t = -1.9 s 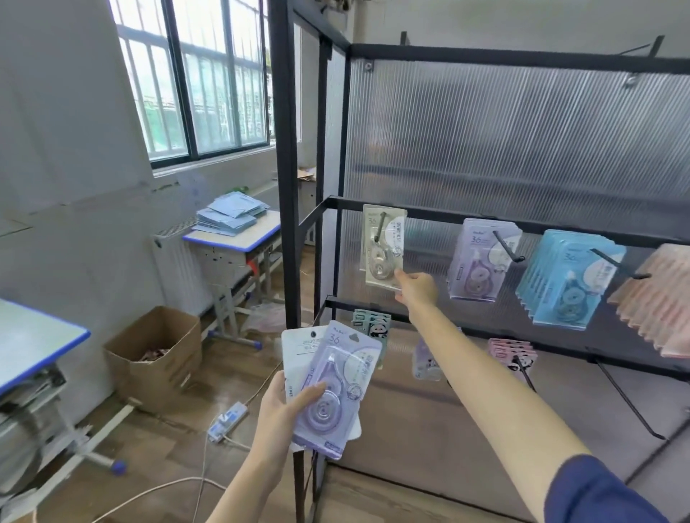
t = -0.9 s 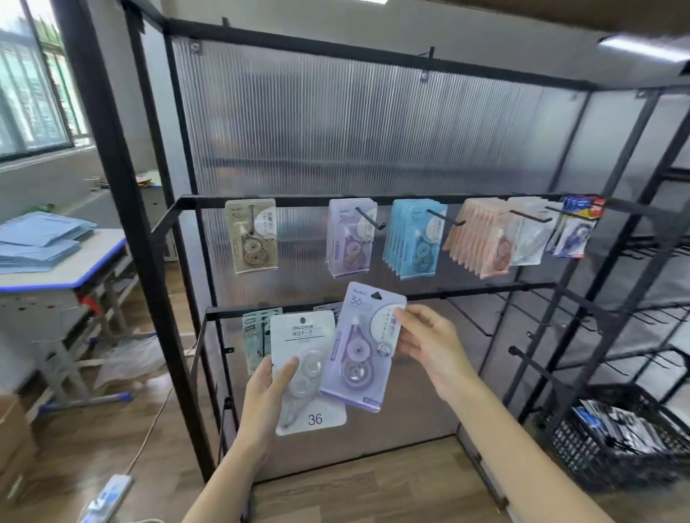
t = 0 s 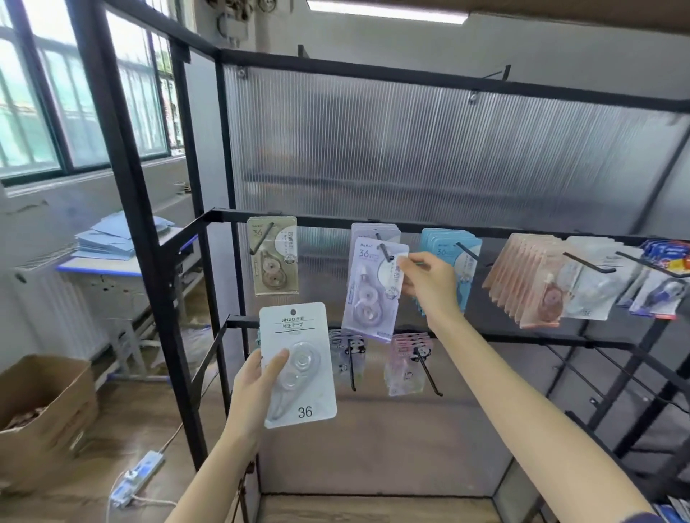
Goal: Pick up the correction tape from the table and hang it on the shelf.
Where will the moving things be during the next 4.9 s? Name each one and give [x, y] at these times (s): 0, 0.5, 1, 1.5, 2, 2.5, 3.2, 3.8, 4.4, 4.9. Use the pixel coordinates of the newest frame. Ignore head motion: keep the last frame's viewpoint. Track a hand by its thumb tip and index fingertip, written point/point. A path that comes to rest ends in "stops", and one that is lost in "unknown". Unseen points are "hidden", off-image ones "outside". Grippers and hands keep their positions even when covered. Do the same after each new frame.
purple correction tape pack: [375, 289] [376, 271] [379, 271] [379, 271] [379, 271] [379, 271] [379, 271] [379, 271] hidden hidden
white correction tape pack: [296, 364] [306, 361] [413, 402] [664, 445] outside [684, 322] [636, 289] [612, 306] hidden hidden
left hand: [285, 352]/[291, 351] [295, 350]/[301, 341] [399, 389]/[406, 385] [627, 435]/[620, 432] [625, 310]/[632, 292] [624, 278]/[632, 272] [586, 316]/[579, 281] outside outside outside
right hand: [400, 257]/[398, 259] [401, 265]/[402, 267] [462, 357]/[454, 362] outside/[670, 405] outside outside [642, 292]/[638, 295] [438, 510]/[403, 470] outside outside

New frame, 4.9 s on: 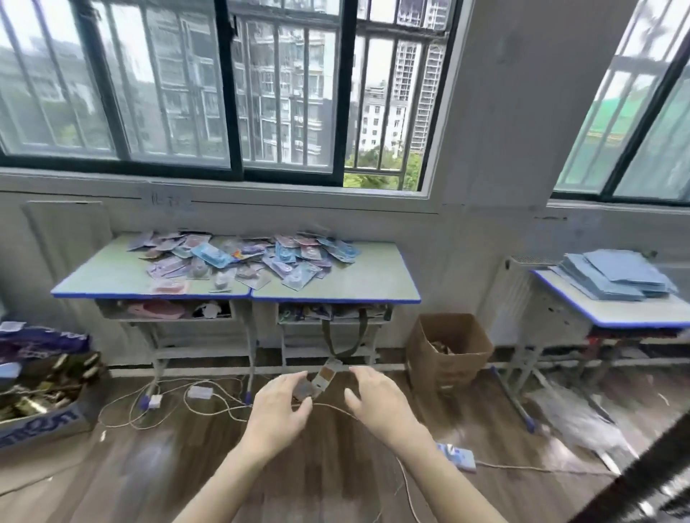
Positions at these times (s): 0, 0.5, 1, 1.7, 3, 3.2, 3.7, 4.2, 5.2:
light blue correction tape pack: [212, 254] [212, 254] [212, 254] [212, 254] [207, 225] [196, 229] [188, 232] [199, 225] [192, 230]
beige correction tape pack: hidden hidden hidden hidden [218, 232] [218, 232] [222, 230] [206, 207] [201, 215]
blue and red 36 correction tape pack: hidden [245, 253] [245, 253] [245, 253] [245, 253] [245, 253] [245, 253] [245, 253] [247, 229]
left hand: [311, 400]/[304, 378] [294, 341]/[287, 322] [233, 283]/[227, 272] [205, 254]/[200, 249] [205, 220]/[198, 221] [194, 221]/[188, 224] [186, 228]/[185, 225] [207, 218]/[207, 219] [201, 223]/[202, 225]
right hand: [346, 385]/[351, 362] [319, 316]/[321, 303] [260, 275]/[263, 270] [222, 252]/[226, 252] [211, 214]/[208, 217] [215, 224]/[217, 228] [224, 241]/[234, 240] [214, 216]/[213, 217] [247, 227]/[253, 229]

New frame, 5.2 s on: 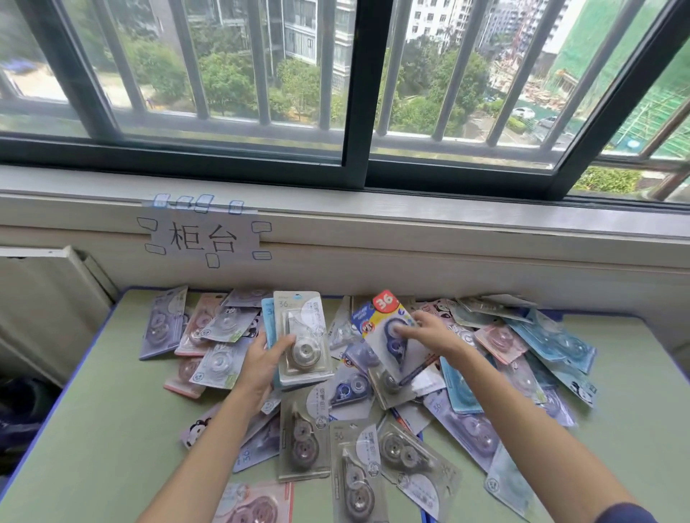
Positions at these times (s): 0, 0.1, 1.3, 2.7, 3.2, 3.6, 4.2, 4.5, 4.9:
light blue correction tape pack: [271, 336] [277, 334] [368, 341] outside hidden hidden hidden hidden hidden
beige correction tape pack: [302, 338] [309, 334] [376, 337] outside hidden hidden hidden hidden hidden
blue and red 36 correction tape pack: [395, 336] [384, 322] [395, 347] outside hidden hidden hidden hidden hidden
left hand: [295, 337]/[292, 327] [304, 335]/[299, 323] [408, 363]/[372, 337] outside unknown
right hand: [393, 328]/[400, 327] [385, 315]/[389, 320] [499, 354]/[495, 352] unknown

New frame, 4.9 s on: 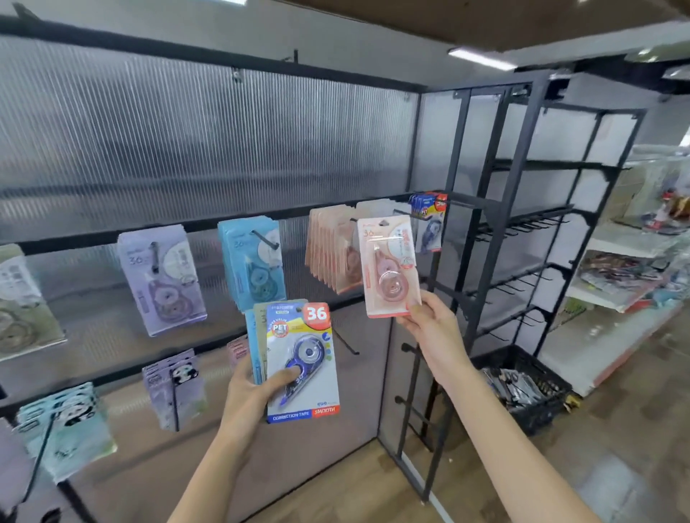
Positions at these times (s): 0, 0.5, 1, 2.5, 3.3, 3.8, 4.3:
light blue correction tape pack: [253, 350] [291, 343] [284, 355] [381, 328] [408, 305] [394, 312] [366, 335]
beige correction tape pack: [263, 345] [301, 338] [292, 349] [412, 332] [433, 308] [419, 313] [391, 332]
blue and red 36 correction tape pack: [301, 361] [340, 342] [332, 350] [481, 267] [459, 236] [441, 227] [439, 226]
pink correction tape pack: [389, 266] [380, 272] [350, 257] stops
left hand: [302, 376]/[288, 351] [347, 356]/[316, 337] [343, 364]/[308, 349] [388, 324]/[400, 332] [410, 302]/[423, 307] [398, 308]/[406, 312] [367, 327]/[381, 329]
right hand: [408, 301]/[402, 291] [404, 300]/[397, 296] [368, 288]/[371, 295] [496, 254]/[490, 255] [475, 224]/[470, 226] [454, 232]/[460, 236] [388, 305]/[384, 312]

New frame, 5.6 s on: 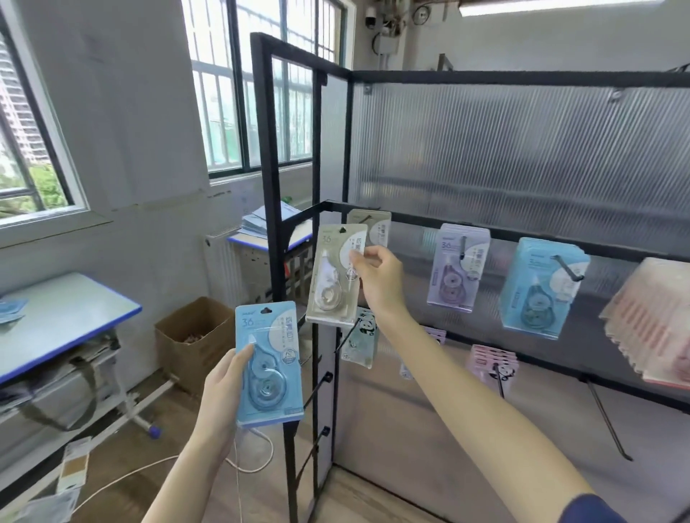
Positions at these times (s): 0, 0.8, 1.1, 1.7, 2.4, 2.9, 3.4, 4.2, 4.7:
light blue correction tape pack: [268, 363] [297, 334] [328, 336] [498, 354] [574, 335] [551, 297] [548, 295] hidden hidden
beige correction tape pack: [336, 274] [369, 250] [364, 247] [364, 247] [364, 247] [364, 247] [364, 247] [364, 247] hidden
left hand: [254, 345]/[266, 349] [284, 316]/[295, 322] [316, 317]/[325, 327] [481, 333]/[486, 348] [471, 266]/[464, 248] [469, 270]/[466, 249] [416, 345]/[410, 322] [118, 454]/[96, 440] outside
right hand: [353, 249]/[356, 253] [383, 237]/[392, 244] [388, 270]/[388, 277] [537, 319]/[529, 317] [608, 290]/[603, 291] [582, 266]/[586, 271] [462, 357]/[458, 349] [153, 425]/[146, 405] outside

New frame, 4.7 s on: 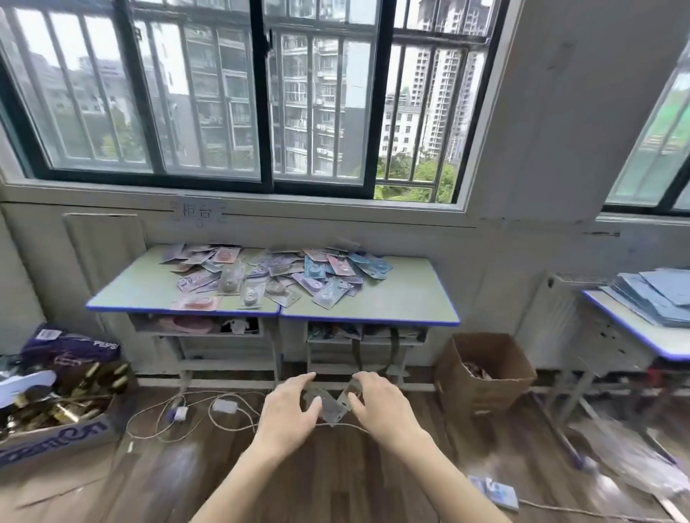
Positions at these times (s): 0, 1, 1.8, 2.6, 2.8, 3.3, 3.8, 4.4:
gray-brown correction tape pack: [230, 279] [230, 279] [230, 279] [256, 253] [256, 237] [248, 244] [246, 243] [267, 230]
gray-brown correction tape pack: hidden [286, 270] [286, 270] [286, 270] [286, 270] [287, 270] [279, 239] [276, 231]
left hand: [319, 400]/[314, 373] [290, 289]/[282, 281] [226, 261]/[224, 258] [245, 246]/[239, 246] [256, 239]/[253, 239] [250, 243]/[248, 241] [249, 238]/[246, 243] [274, 227]/[272, 234]
right hand: [350, 389]/[353, 370] [311, 277]/[309, 275] [247, 261]/[249, 262] [264, 244]/[266, 244] [265, 229]/[265, 228] [294, 270]/[296, 266] [282, 239]/[284, 233] [297, 225]/[301, 228]

